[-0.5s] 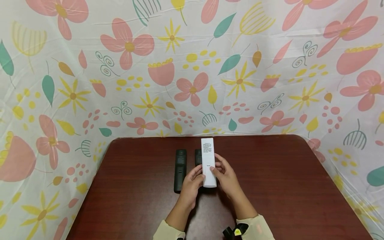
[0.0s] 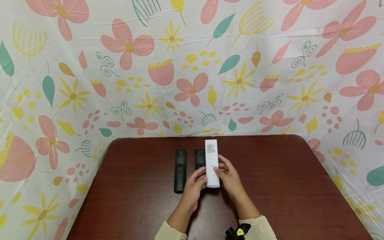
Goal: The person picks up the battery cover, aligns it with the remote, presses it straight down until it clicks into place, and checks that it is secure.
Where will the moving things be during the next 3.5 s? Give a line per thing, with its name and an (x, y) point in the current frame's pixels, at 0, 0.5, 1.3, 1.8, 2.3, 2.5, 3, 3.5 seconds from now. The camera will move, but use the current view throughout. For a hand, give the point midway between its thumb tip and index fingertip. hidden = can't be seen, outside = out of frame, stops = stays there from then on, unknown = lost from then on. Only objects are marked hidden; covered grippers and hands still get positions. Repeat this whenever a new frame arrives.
white remote control: (212, 163) (216, 164) (220, 166) (220, 167) stops
left hand: (213, 172) (216, 175) (223, 180) (224, 182) (226, 184) stops
right hand: (221, 161) (225, 162) (229, 163) (230, 164) (229, 164) (229, 165) (231, 167) (232, 169)

